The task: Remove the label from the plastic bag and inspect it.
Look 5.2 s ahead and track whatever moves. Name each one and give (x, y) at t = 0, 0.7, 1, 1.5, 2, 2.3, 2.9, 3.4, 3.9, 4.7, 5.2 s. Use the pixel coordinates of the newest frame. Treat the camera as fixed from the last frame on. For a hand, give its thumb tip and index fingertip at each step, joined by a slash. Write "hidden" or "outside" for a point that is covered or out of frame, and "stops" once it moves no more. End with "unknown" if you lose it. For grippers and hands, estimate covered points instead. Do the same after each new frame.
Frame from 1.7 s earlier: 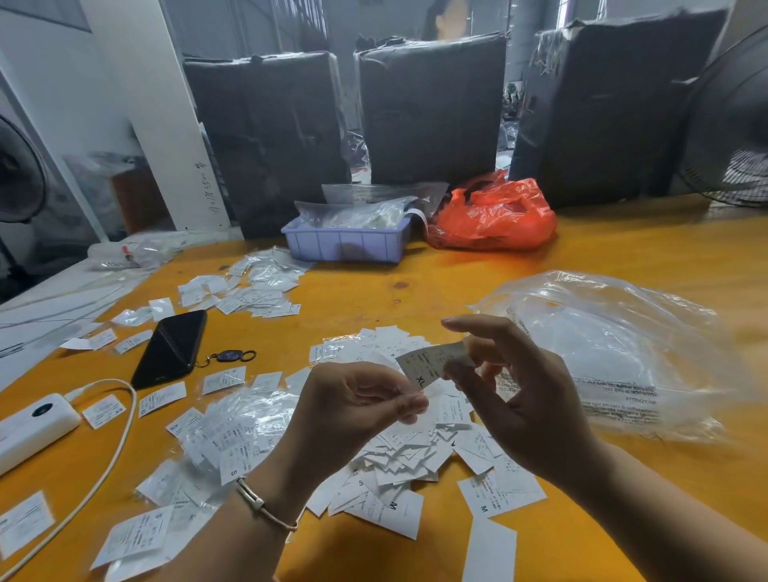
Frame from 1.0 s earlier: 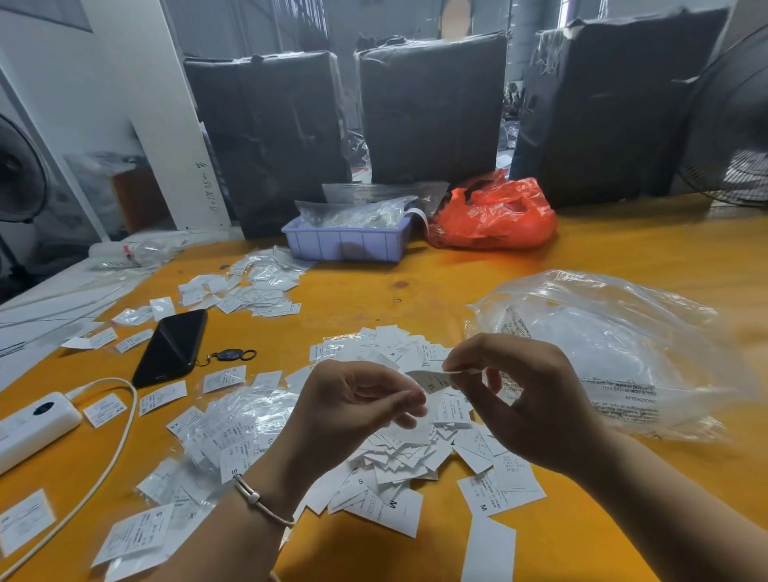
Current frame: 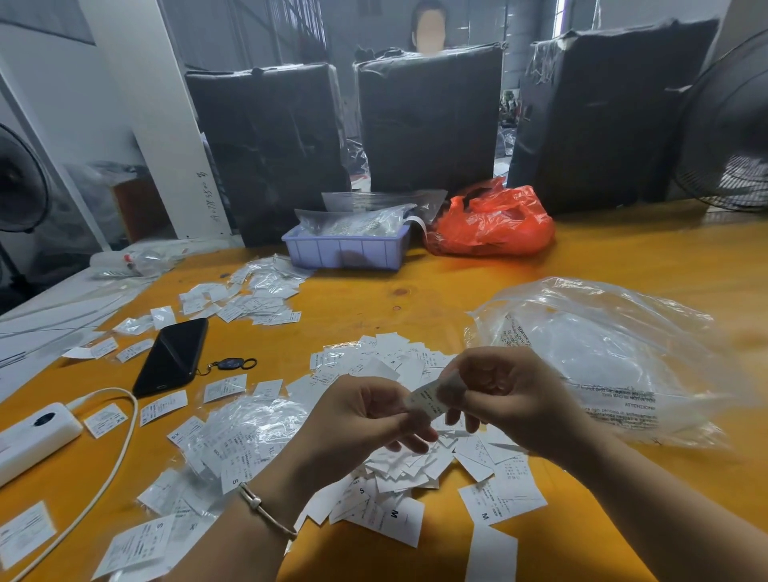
white paper label: (432, 397) (437, 390) (464, 350) (428, 395) (464, 342) (460, 347) (451, 367) (447, 399) (430, 400) (363, 393) (268, 424)
small clear plastic bag: (420, 420) (418, 410) (413, 384) (414, 389) (429, 399) (425, 395) (434, 411) (433, 428) (428, 406) (363, 396) (271, 428)
left hand: (429, 411)/(429, 416) (421, 403)/(418, 377) (409, 381)/(407, 378) (417, 390)/(410, 394) (416, 398)/(415, 399) (414, 401)/(412, 397) (420, 411)/(421, 406) (427, 416)/(427, 418) (423, 405)/(426, 406) (375, 379)/(375, 383) (279, 412)/(277, 415)
right hand: (442, 391)/(444, 397) (445, 387)/(449, 377) (469, 353)/(462, 315) (425, 400)/(426, 411) (462, 363)/(458, 362) (469, 355)/(470, 304) (457, 371)/(449, 327) (458, 397)/(443, 376) (446, 380)/(435, 373) (478, 356)/(473, 357) (546, 364)/(550, 344)

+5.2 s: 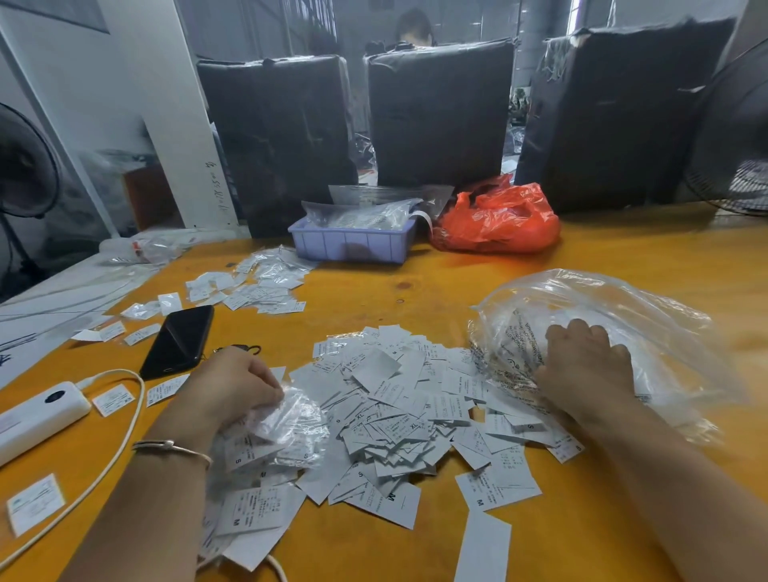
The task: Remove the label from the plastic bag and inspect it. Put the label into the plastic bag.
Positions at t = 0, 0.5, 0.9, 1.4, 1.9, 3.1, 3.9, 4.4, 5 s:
white paper label: (445, 407) (445, 407) (445, 407) (442, 406) (438, 405) (437, 428) (442, 420) (439, 437) (438, 432)
small clear plastic bag: hidden hidden (489, 356) (421, 382) (374, 364) (419, 383) (421, 368) (420, 377) (423, 369)
left hand: (281, 397)/(280, 399) (352, 372)/(335, 352) (415, 370)/(414, 339) (419, 397)/(420, 368) (377, 354)/(369, 361) (429, 410)/(425, 369) (424, 385)/(414, 391) (426, 383)/(411, 389) (420, 386)/(418, 370)
right hand: (546, 359)/(551, 340) (564, 345)/(551, 350) (499, 334)/(493, 336) (430, 383)/(432, 370) (406, 422)/(403, 373) (426, 392)/(421, 397) (432, 375)/(426, 383) (426, 396)/(423, 403) (425, 393)/(423, 399)

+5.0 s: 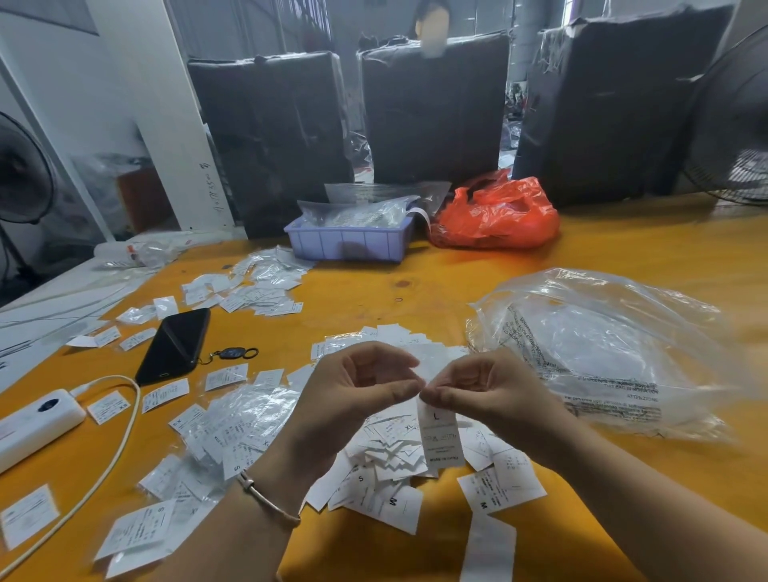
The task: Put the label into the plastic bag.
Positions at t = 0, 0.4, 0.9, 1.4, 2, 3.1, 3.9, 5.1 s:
white paper label: (439, 433) (442, 427) (452, 413) (446, 335) (443, 359) (418, 405) (350, 393) hidden
small clear plastic bag: (422, 370) (416, 390) (429, 395) (433, 401) (433, 403) (416, 408) (354, 390) hidden
left hand: (419, 387)/(417, 371) (433, 411)/(420, 412) (422, 382)/(427, 389) (434, 405)/(432, 402) (429, 403)/(432, 398) (426, 394)/(428, 393) (365, 364)/(367, 365) (366, 364)/(359, 350)
right hand: (425, 394)/(423, 401) (421, 397)/(420, 392) (435, 374)/(436, 372) (463, 337)/(481, 282) (461, 344)/(459, 306) (438, 376)/(432, 372) (522, 334)/(543, 356) (567, 359)/(567, 366)

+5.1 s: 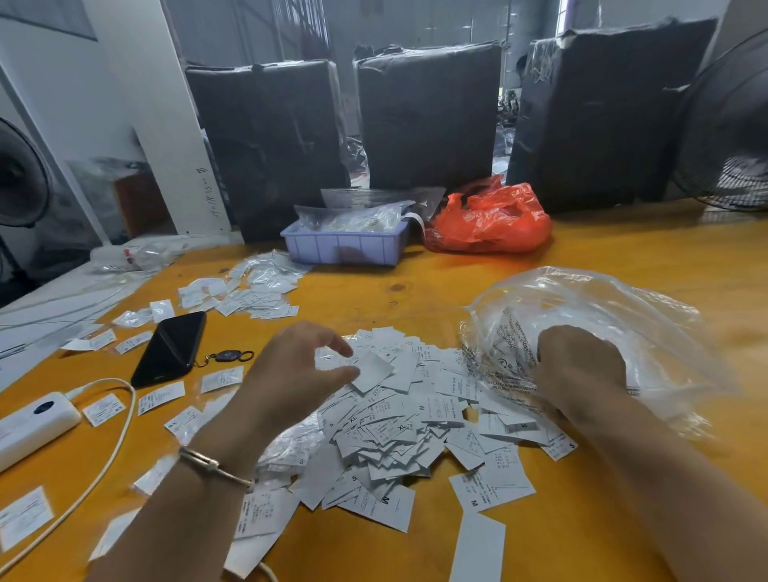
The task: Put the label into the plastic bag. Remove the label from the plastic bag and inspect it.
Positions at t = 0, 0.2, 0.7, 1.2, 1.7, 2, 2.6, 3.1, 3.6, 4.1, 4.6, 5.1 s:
white paper label: (371, 371) (371, 371) (371, 371) (371, 371) (371, 371) (371, 371) (371, 371) (371, 371) (364, 367) (445, 367) (416, 412) (433, 370)
small clear plastic bag: hidden hidden (482, 334) (410, 381) (412, 375) (390, 370) (363, 354) (351, 348) (350, 349) (391, 361) (401, 363) (415, 402)
left hand: (360, 366)/(353, 352) (395, 380)/(390, 369) (399, 382)/(404, 380) (415, 398)/(413, 366) (395, 378)/(399, 395) (386, 374)/(384, 381) (362, 352)/(362, 359) (343, 348)/(344, 352) (338, 343)/(340, 348) (387, 363)/(384, 365) (405, 374)/(397, 370) (414, 405)/(417, 411)
right hand: (556, 360)/(555, 367) (560, 353)/(541, 350) (487, 341)/(481, 322) (420, 396)/(415, 361) (436, 372)/(431, 343) (558, 330)/(542, 308) (554, 347)/(545, 331) (358, 387)/(359, 341) (369, 355)/(372, 359) (444, 360)/(446, 352) (399, 403)/(395, 404) (425, 396)/(418, 391)

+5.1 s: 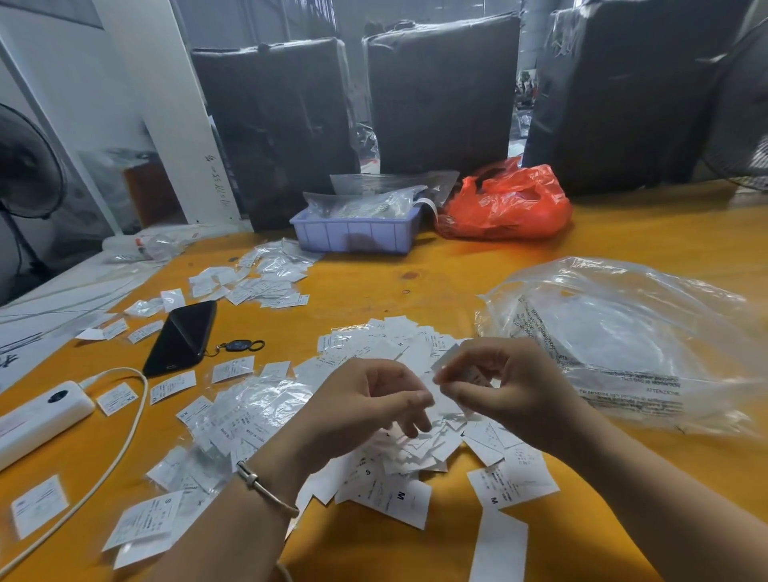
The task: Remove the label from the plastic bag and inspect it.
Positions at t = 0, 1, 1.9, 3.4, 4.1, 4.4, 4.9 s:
white paper label: (451, 361) (471, 343) (451, 374) (347, 383) hidden hidden hidden
small clear plastic bag: (432, 394) (426, 367) (432, 392) (350, 380) hidden hidden hidden
small clear plastic bag: hidden hidden hidden hidden (557, 328) (523, 332) (431, 380)
left hand: (431, 397)/(433, 403) (425, 377)/(425, 368) (432, 384)/(432, 387) (357, 350)/(360, 363) (314, 365)/(311, 351) (366, 346)/(361, 335) (433, 404)/(434, 386)
right hand: (442, 388)/(435, 383) (465, 346)/(476, 281) (453, 358)/(430, 327) (554, 339)/(575, 338) (571, 309)/(568, 313) (537, 304)/(525, 297) (434, 378)/(435, 355)

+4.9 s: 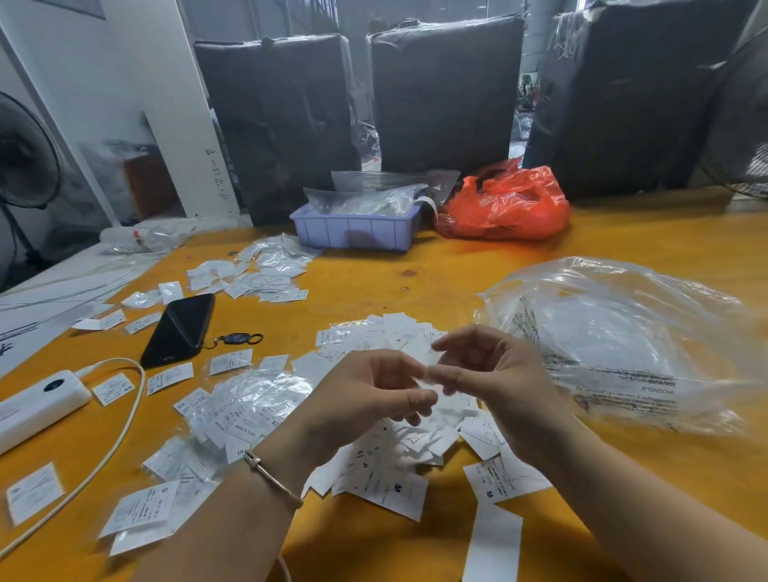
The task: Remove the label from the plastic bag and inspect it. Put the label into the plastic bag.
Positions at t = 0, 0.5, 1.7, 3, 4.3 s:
small clear plastic bag: (430, 374) (378, 341) (370, 325) (404, 362) (424, 369)
left hand: (432, 398)/(433, 381) (382, 338)/(369, 348) (373, 334)/(371, 329) (395, 369)/(385, 361) (418, 375)/(417, 371)
right hand: (433, 373)/(434, 350) (398, 415)/(391, 361) (399, 398)/(396, 384) (460, 369)/(447, 373) (466, 335)/(444, 320)

